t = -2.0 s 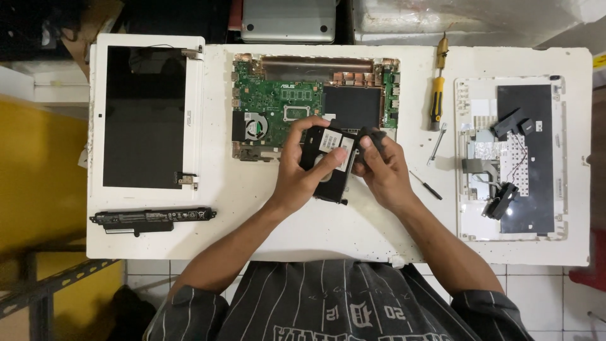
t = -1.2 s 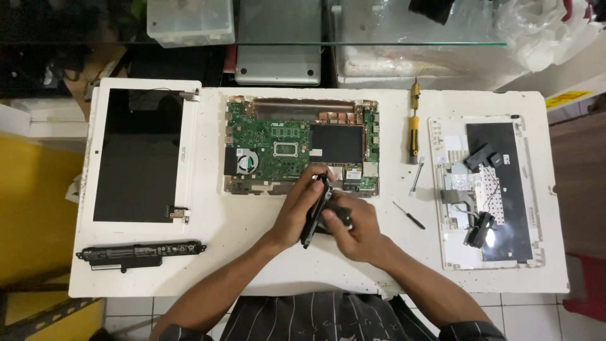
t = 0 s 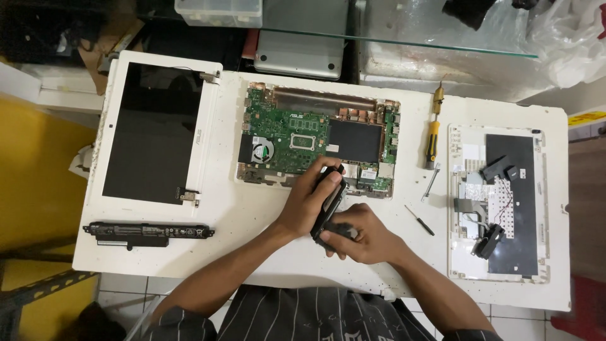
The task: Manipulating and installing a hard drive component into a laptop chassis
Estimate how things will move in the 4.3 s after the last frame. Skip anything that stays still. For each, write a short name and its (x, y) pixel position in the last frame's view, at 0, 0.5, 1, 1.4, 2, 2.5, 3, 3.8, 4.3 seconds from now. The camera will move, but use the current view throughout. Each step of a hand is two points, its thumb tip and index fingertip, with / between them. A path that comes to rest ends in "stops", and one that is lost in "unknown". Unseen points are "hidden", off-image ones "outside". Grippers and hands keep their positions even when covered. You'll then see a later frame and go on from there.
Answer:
small dark gray pad: (342, 231) (350, 218) (350, 216) (360, 200) (365, 205) (367, 202) (369, 201) (367, 196) (368, 193)
left hand: (340, 176)/(346, 173) (337, 174)/(344, 170) (338, 172)/(342, 169) (342, 175)/(342, 172) (345, 180)/(343, 175) (348, 179)/(346, 174) (348, 179)/(345, 173) (344, 173)/(335, 166) (344, 174)/(333, 165)
right hand: (318, 235)/(332, 251) (331, 217)/(340, 237) (330, 218)/(338, 236) (342, 198)/(343, 221) (349, 203)/(352, 225) (350, 205)/(354, 225) (352, 202)/(356, 225) (353, 194)/(357, 220) (355, 190)/(356, 217)

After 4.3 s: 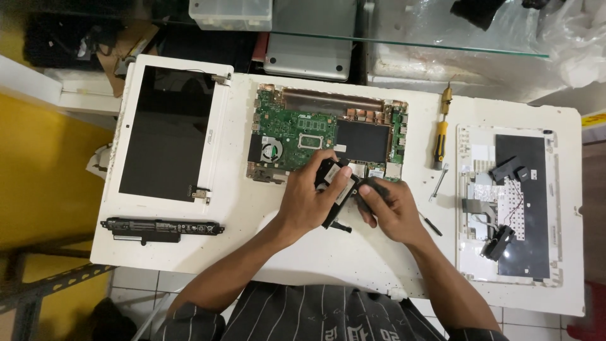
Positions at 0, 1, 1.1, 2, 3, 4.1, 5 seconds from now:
left hand: (351, 171)/(339, 162) (350, 169)/(340, 159) (350, 169)/(337, 159) (352, 170)/(337, 154) (354, 171)/(338, 155) (350, 170)/(343, 165) (358, 179)/(352, 169)
right hand: (361, 186)/(362, 213) (363, 186)/(361, 210) (362, 187)/(361, 209) (360, 189)/(354, 202) (370, 184)/(363, 203) (361, 193)/(359, 211) (362, 194)/(361, 210)

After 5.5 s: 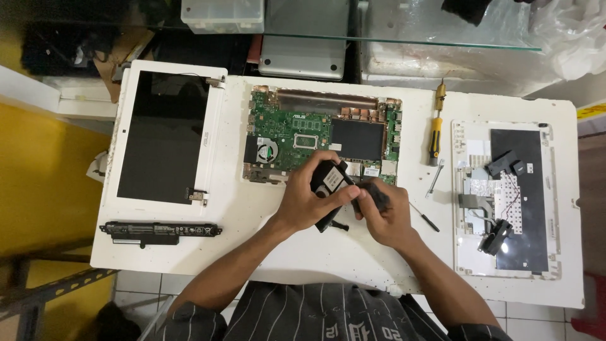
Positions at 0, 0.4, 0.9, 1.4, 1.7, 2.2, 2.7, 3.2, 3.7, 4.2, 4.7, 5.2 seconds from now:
black hard drive with white labels: (330, 190) (329, 188) (325, 181) (323, 175) (325, 180) (323, 182) (323, 181) (324, 181) (320, 178) stops
small dark gray pad: (375, 196) (371, 194) (370, 183) (362, 177) (364, 177) (369, 173) (365, 175) (362, 178) (362, 177) (366, 174) (365, 175) (374, 173)
left hand: (355, 191)/(339, 165) (356, 188)/(338, 163) (355, 178)/(329, 152) (351, 173)/(321, 146) (354, 178)/(324, 151) (353, 179)/(324, 151) (354, 178)/(325, 150) (354, 180)/(326, 153) (350, 175)/(322, 149) (347, 175)/(317, 150) (350, 174)/(320, 149) (344, 172)/(316, 149)
right hand: (360, 189)/(356, 205) (353, 191)/(350, 206) (356, 185)/(353, 179) (352, 176)/(347, 181) (352, 176)/(350, 183) (360, 172)/(357, 180) (358, 174)/(356, 183) (352, 177)/(350, 190) (356, 176)/(353, 189) (360, 176)/(357, 186) (359, 176)/(355, 185) (371, 171)/(364, 179)

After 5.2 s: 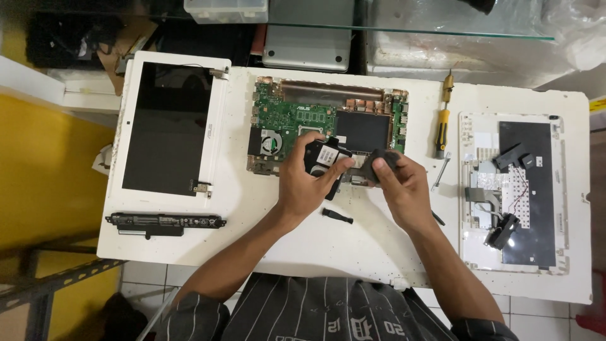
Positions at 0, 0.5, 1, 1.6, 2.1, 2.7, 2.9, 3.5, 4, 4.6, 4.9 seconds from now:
black hard drive with white labels: (325, 166) (328, 171) (328, 172) (326, 173) (327, 173) (321, 167) (318, 167) stops
small dark gray pad: (379, 163) (371, 170) (370, 172) (372, 172) (372, 174) (354, 187) (349, 193) (349, 186) (346, 183) (342, 179) (345, 178)
left hand: (348, 161)/(320, 138) (351, 167)/(325, 144) (349, 168)/(324, 144) (348, 166)/(325, 145) (350, 167)/(326, 144) (343, 161)/(315, 139) (340, 157)/(312, 137) (335, 155)/(307, 136) (333, 154)/(305, 134) (333, 156)/(300, 137) (336, 157)/(305, 135)
right hand: (376, 161)/(368, 168) (361, 171)/(360, 169) (358, 171)/(360, 179) (358, 171)/(362, 178) (356, 173)/(360, 179) (340, 187)/(348, 190) (333, 194)/(341, 196) (335, 188)/(341, 192) (332, 186)/(335, 192) (336, 183)/(339, 184) (339, 185)/(340, 189)

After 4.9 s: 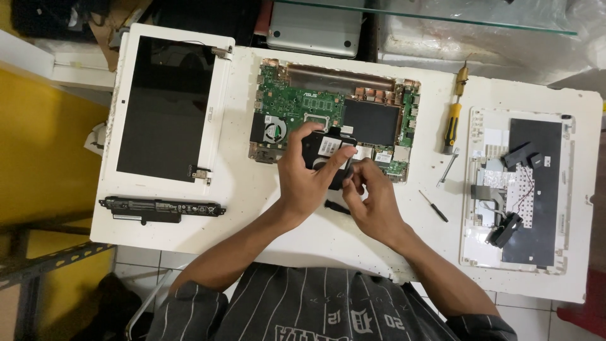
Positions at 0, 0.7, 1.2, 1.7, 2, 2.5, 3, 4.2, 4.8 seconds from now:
black hard drive with white labels: (327, 157) (317, 153) (322, 157) (324, 157) (325, 159) (286, 138) (338, 171) (331, 159) (330, 159)
small dark gray pad: (354, 171) (349, 167) (350, 173) (351, 174) (352, 174) (362, 170) (360, 183) (353, 186) (358, 181)
left hand: (348, 150)/(316, 125) (341, 145)/(308, 122) (344, 146)/(310, 124) (345, 148)/(312, 124) (350, 152)/(316, 127) (317, 131)/(282, 108) (360, 163)/(329, 134) (355, 153)/(328, 128) (355, 152)/(326, 127)
right hand: (347, 178)/(348, 182) (352, 176)/(355, 178) (347, 182)/(352, 184) (345, 185)/(349, 183) (340, 186)/(347, 186) (366, 179)/(369, 180) (344, 195)/(361, 199) (345, 182)/(352, 196) (349, 178)/(353, 191)

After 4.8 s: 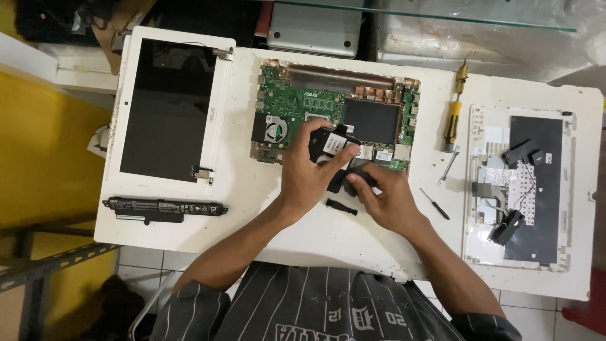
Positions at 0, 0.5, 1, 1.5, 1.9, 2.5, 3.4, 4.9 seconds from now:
small dark gray pad: (360, 178) (361, 184) (368, 191) (372, 188) (369, 189) (365, 178) (361, 194) (357, 184)
left hand: (357, 149)/(329, 125) (349, 145)/(321, 120) (340, 140)/(317, 122) (342, 145)/(322, 126) (337, 142)/(319, 125) (350, 141)/(328, 122) (355, 147)/(334, 129) (357, 141)/(336, 122)
right hand: (351, 176)/(355, 188) (349, 178)/(354, 192) (358, 182)/(364, 197) (362, 177)/(366, 192) (358, 179)/(363, 193) (355, 172)/(356, 183) (349, 190)/(351, 209) (347, 181)/(352, 199)

